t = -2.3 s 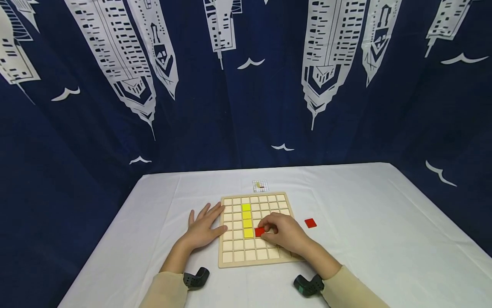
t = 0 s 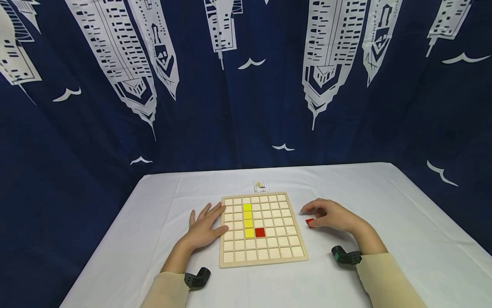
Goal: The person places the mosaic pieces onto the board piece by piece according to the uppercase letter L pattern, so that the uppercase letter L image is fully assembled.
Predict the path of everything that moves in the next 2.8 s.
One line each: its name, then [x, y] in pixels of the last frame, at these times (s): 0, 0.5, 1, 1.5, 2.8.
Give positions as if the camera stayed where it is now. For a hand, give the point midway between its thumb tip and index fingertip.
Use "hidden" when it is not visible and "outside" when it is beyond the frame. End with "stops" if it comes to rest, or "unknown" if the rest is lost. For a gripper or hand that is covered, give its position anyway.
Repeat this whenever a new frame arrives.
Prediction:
red square mosaic tile: [311, 222] [311, 222] [309, 221] [305, 219] [276, 229]
right hand: [311, 218] [314, 223] [312, 222] [307, 220] [279, 230]

